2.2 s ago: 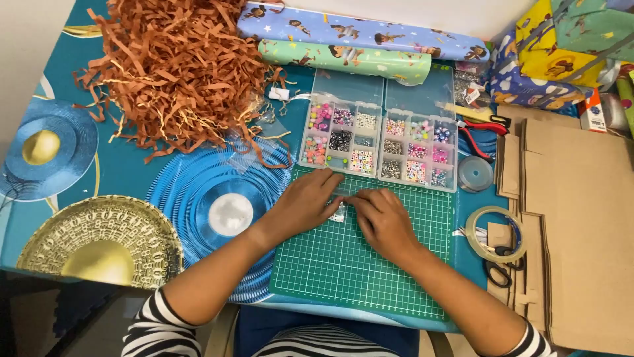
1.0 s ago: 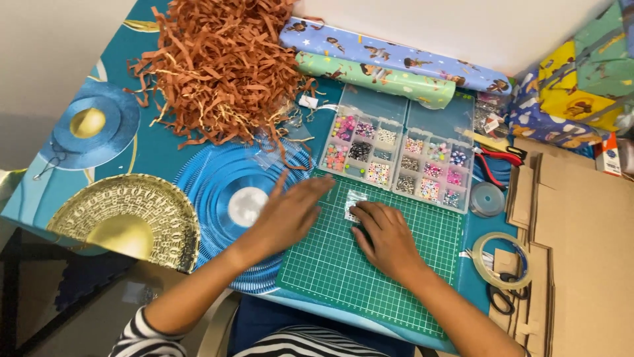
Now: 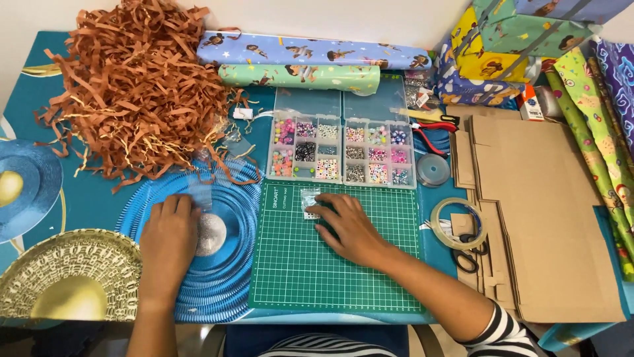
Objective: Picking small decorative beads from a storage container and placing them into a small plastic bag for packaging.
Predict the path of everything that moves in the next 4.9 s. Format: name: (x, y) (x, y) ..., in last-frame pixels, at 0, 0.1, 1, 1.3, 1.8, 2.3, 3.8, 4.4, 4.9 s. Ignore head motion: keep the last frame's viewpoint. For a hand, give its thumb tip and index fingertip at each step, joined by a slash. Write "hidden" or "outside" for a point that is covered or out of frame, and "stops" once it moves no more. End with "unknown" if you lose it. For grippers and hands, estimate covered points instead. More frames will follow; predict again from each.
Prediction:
small clear zip bag: (201, 196) (197, 208) (324, 219) (323, 223) (310, 211) (316, 217) (322, 224) (313, 218) (317, 227)
left hand: (199, 215)/(191, 210) (191, 227)/(186, 228) (314, 229)/(316, 208) (323, 237)/(307, 198) (316, 223)/(308, 193) (322, 228)/(321, 202) (320, 228)/(328, 211) (316, 227)/(318, 208) (318, 241)/(322, 222)
right hand: (319, 227)/(308, 212) (316, 227)/(307, 208) (318, 233)/(321, 205) (324, 237)/(318, 210) (324, 230)/(323, 215) (320, 221)/(319, 216) (325, 223)/(319, 227) (308, 196)/(302, 182) (286, 172)/(283, 177)

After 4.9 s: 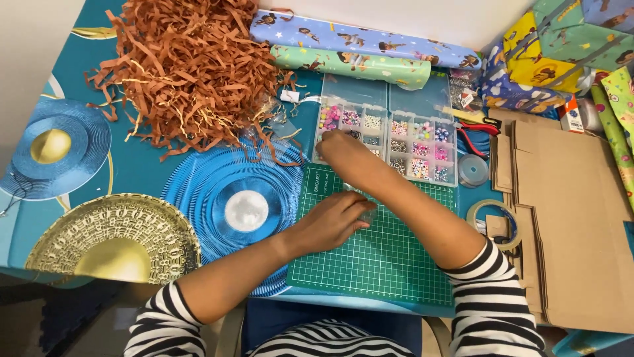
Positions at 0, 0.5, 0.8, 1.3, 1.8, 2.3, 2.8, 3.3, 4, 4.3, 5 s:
small clear zip bag: (368, 211) (368, 210) (369, 212) (365, 202) (358, 188) (356, 186) (354, 190) (351, 188) (357, 184) (355, 186) (354, 190)
pinch of orange beads: hidden hidden hidden (338, 146) (375, 183) (368, 176) hidden hidden (354, 187) (351, 187) (352, 192)
left hand: (368, 224)/(373, 207) (369, 222)/(374, 203) (371, 225)/(376, 204) (366, 215)/(375, 191) (359, 196)/(365, 175) (361, 197)/(360, 173) (362, 204)/(360, 179) (355, 198)/(354, 177) (355, 194)/(346, 174) (347, 189)/(346, 181) (356, 198)/(348, 186)
right hand: (331, 156)/(328, 160) (326, 156)/(323, 156) (323, 158)/(324, 158) (336, 151)/(335, 137) (373, 189)/(375, 178) (375, 180)/(375, 169) (363, 190)/(366, 185) (364, 190)/(360, 187) (379, 182)/(376, 179) (365, 189)/(371, 184) (363, 193)/(362, 187)

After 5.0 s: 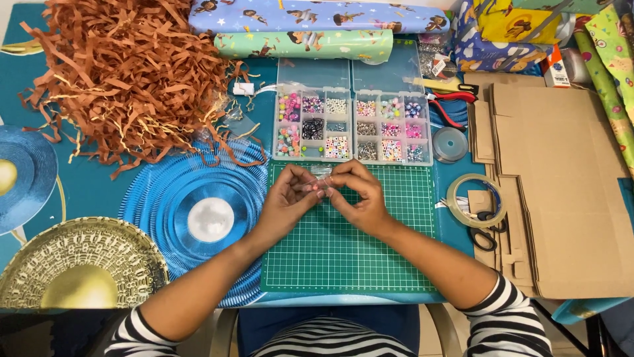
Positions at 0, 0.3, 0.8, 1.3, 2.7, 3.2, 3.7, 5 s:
small clear zip bag: (319, 185) (318, 186) (323, 185) (318, 181) (318, 181) (315, 181) (312, 191) (326, 211)
pinch of orange beads: (316, 187) hidden hidden hidden hidden hidden (313, 203) hidden
left hand: (322, 193)/(313, 181) (322, 192)/(315, 182) (324, 193)/(320, 184) (318, 188)/(313, 175) (312, 184)/(310, 182) (311, 185)/(299, 165) (298, 180)/(329, 175) (318, 208)/(344, 209)
right hand: (327, 187)/(325, 182) (326, 190)/(323, 184) (333, 180)/(349, 156) (328, 186)/(340, 161) (329, 183)/(334, 161) (322, 188)/(328, 161) (317, 203)/(320, 169) (296, 145)/(296, 140)

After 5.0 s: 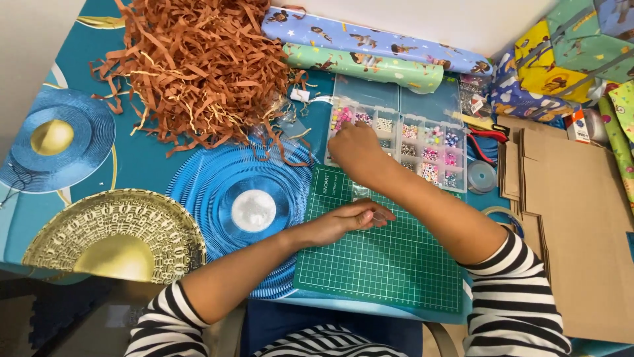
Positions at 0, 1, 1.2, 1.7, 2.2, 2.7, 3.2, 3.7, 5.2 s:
small clear zip bag: (377, 216) (378, 214) (378, 213) (378, 213) (373, 204) (369, 198) (369, 197) (368, 192) (363, 185)
left hand: (373, 211)/(392, 217) (373, 210)/(394, 210) (373, 207)/(396, 210) (372, 210)/(394, 206) (366, 199)/(388, 198) (360, 188)/(376, 181) (359, 190)/(378, 187) (361, 192)/(375, 179) (356, 181)/(360, 174)
right hand: (340, 153)/(340, 149) (339, 164)/(338, 160) (339, 162)/(336, 158) (338, 160)/(332, 156) (356, 166)/(351, 157) (381, 190)/(373, 182) (381, 190)/(374, 187) (380, 189)/(383, 185) (371, 179)/(367, 164)

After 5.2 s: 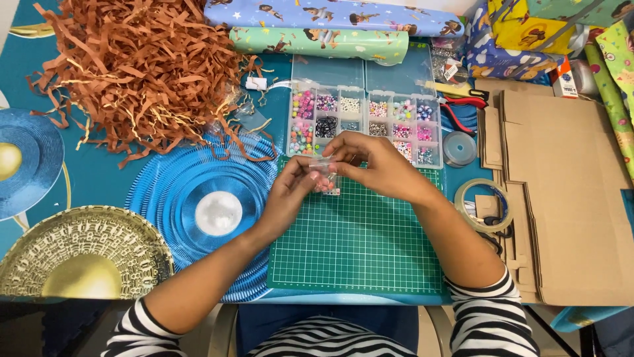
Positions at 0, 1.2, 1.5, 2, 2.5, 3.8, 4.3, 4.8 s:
small clear zip bag: (323, 176) (334, 194) (334, 196) (322, 175) (326, 177) (335, 198) (332, 187) (331, 191)
left hand: (316, 171)/(321, 163) (329, 190)/(350, 178) (329, 192)/(349, 180) (311, 169)/(327, 159) (313, 169)/(323, 162) (328, 191)/(348, 187) (323, 183)/(345, 174) (322, 179)/(343, 178)
right hand: (328, 168)/(323, 153) (325, 156)/(324, 152) (297, 138)/(298, 131) (317, 145)/(317, 139) (332, 165)/(330, 166) (309, 132)/(308, 125) (307, 137)/(311, 133) (306, 132)/(304, 130)

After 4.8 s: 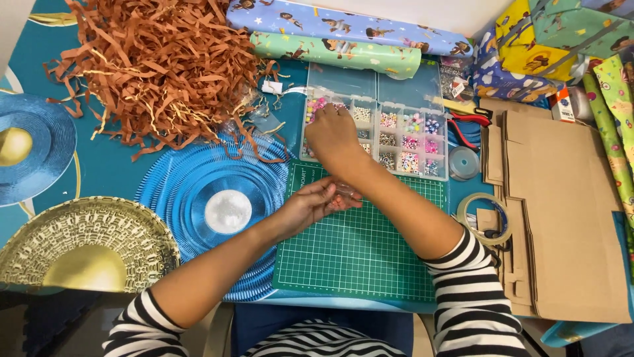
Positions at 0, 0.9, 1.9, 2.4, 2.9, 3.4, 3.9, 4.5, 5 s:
left hand: (335, 183)/(355, 184) (330, 192)/(345, 178) (329, 178)/(352, 172) (327, 181)/(346, 175) (327, 178)/(341, 168) (340, 185)/(343, 174) (328, 175)/(342, 170) (327, 175)/(348, 176) (325, 174)/(348, 175)
right hand: (318, 137)/(317, 135) (311, 131)/(306, 132) (346, 168)/(341, 164) (352, 179)/(347, 178) (354, 179)/(355, 182) (352, 176)/(357, 180) (352, 177)/(358, 178) (342, 180)/(349, 170) (343, 184)/(349, 181)

